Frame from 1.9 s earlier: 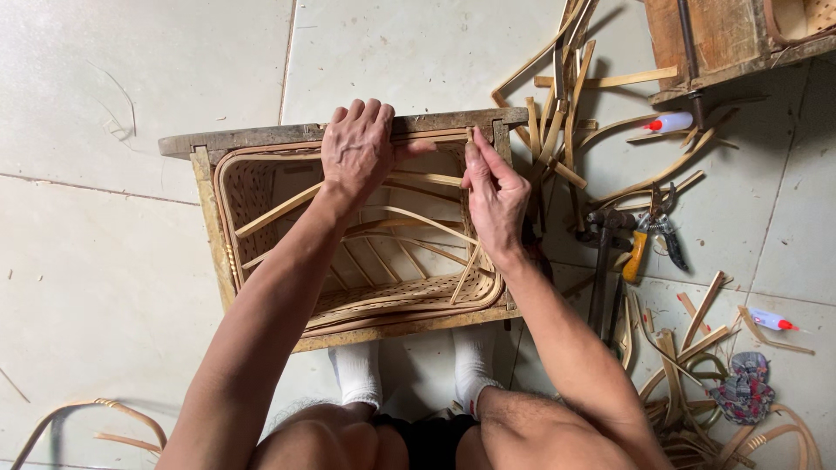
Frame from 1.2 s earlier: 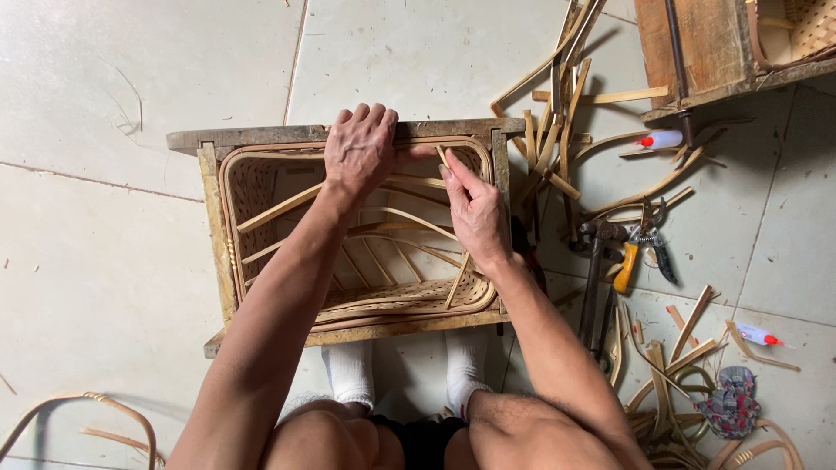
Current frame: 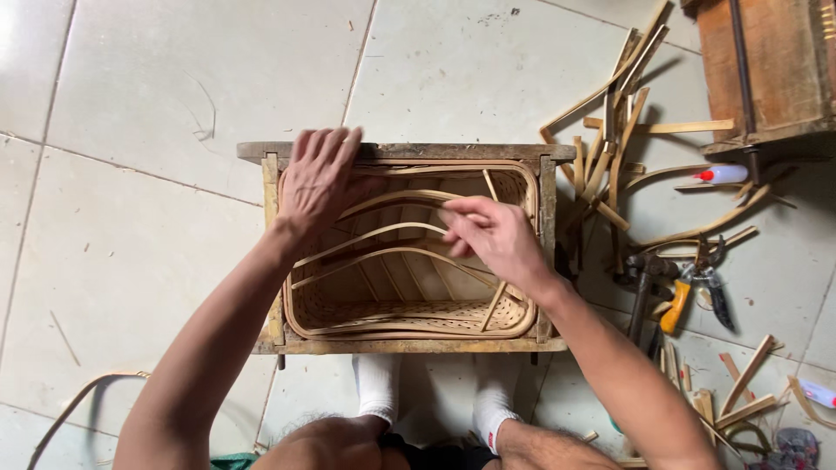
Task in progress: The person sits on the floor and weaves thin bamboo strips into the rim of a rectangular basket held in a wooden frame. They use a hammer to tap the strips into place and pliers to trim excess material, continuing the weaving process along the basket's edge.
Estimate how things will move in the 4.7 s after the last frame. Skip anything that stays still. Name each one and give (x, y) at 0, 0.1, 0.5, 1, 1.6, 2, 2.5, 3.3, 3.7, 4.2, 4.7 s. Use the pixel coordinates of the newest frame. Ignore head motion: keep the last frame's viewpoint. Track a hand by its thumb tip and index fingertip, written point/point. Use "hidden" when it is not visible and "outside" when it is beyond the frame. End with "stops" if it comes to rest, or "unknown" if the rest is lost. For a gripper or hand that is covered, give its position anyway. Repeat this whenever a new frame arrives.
bent bamboo strip: (504, 248) (504, 248) (504, 248) (504, 248) (504, 248) (504, 248) (508, 263) (572, 248) (545, 169) stops
left hand: (372, 176)/(354, 125) (358, 175)/(349, 128) (362, 177)/(357, 126) (387, 187)/(374, 144) (409, 169)/(437, 120) (420, 190)/(440, 163) (446, 166)/(459, 129) (447, 160)/(464, 108) (470, 182)/(460, 111) (449, 191)/(399, 151) (449, 180)/(405, 146)
right hand: (452, 222)/(447, 209) (434, 187)/(416, 204) (422, 158)/(408, 175) (415, 161)/(409, 183) (470, 181)/(452, 163) (509, 178)/(507, 163) (482, 207)/(497, 186) (540, 160)/(537, 160) (485, 179)/(492, 158) (489, 175)/(501, 157) (485, 169)/(502, 160)

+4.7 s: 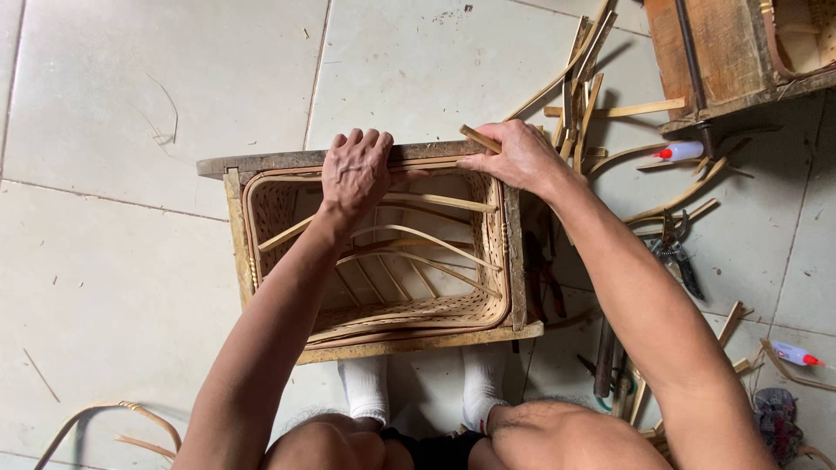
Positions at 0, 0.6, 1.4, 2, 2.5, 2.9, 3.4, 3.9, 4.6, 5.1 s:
bent bamboo strip: (520, 159) (463, 165) (433, 176) (421, 177) (424, 180) (454, 181) (595, 175) (582, 180) stops
hammer: (607, 333) (607, 333) (607, 333) (607, 333) (607, 333) (607, 333) (607, 333) (607, 333) (648, 268) (506, 201)
left hand: (426, 180)/(381, 149) (357, 199)/(314, 153) (330, 179)/(306, 136) (292, 158)/(294, 173) (295, 161)/(293, 174) (401, 186)/(372, 141) (424, 169)/(412, 118) (431, 173)/(415, 117) (443, 167)/(429, 120) (442, 172)/(426, 126)
right hand: (460, 166)/(476, 157) (430, 181)/(434, 141) (433, 175)/(429, 149) (423, 170)/(418, 142) (425, 172)/(420, 142) (436, 177)/(431, 143) (569, 143)/(585, 155) (604, 301)/(631, 293) (622, 290)/(621, 283) (511, 219)/(504, 194)

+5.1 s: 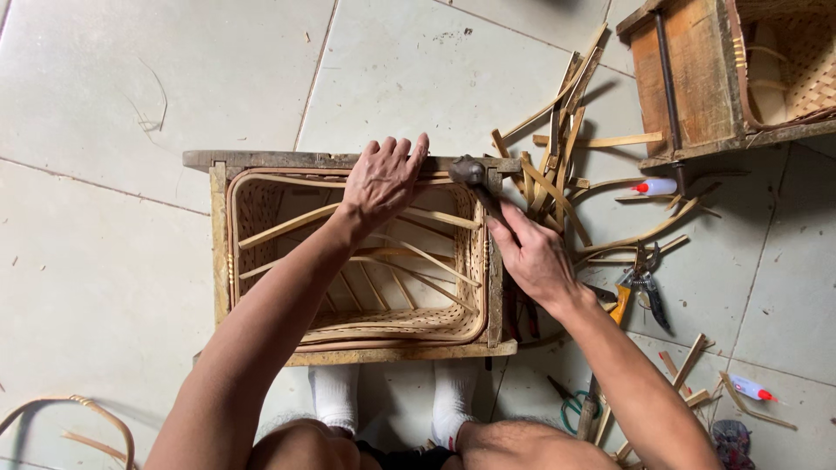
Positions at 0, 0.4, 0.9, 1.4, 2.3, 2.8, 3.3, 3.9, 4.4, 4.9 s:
hammer: (494, 209) (539, 214) (581, 285) (587, 316) (578, 300) stops
bent bamboo strip: hidden hidden hidden hidden (637, 181) (476, 255) (474, 254) (462, 263) (458, 264) (469, 255)
left hand: (434, 178)/(422, 133) (445, 193)/(411, 155) (436, 188)/(410, 157) (428, 195)/(405, 161) (430, 194)/(411, 167) (440, 184)/(412, 159) (441, 186)/(413, 162) (429, 190)/(411, 157) (424, 192)/(412, 158) (397, 197)/(365, 141)
right hand: (498, 225)/(492, 202) (537, 232)/(531, 226) (575, 300)/(582, 287) (576, 325)/(587, 320) (671, 138)/(666, 116) (477, 197)/(478, 173) (469, 195)/(469, 172) (439, 203)/(439, 181) (437, 206)/(439, 187) (578, 160)/(580, 158)

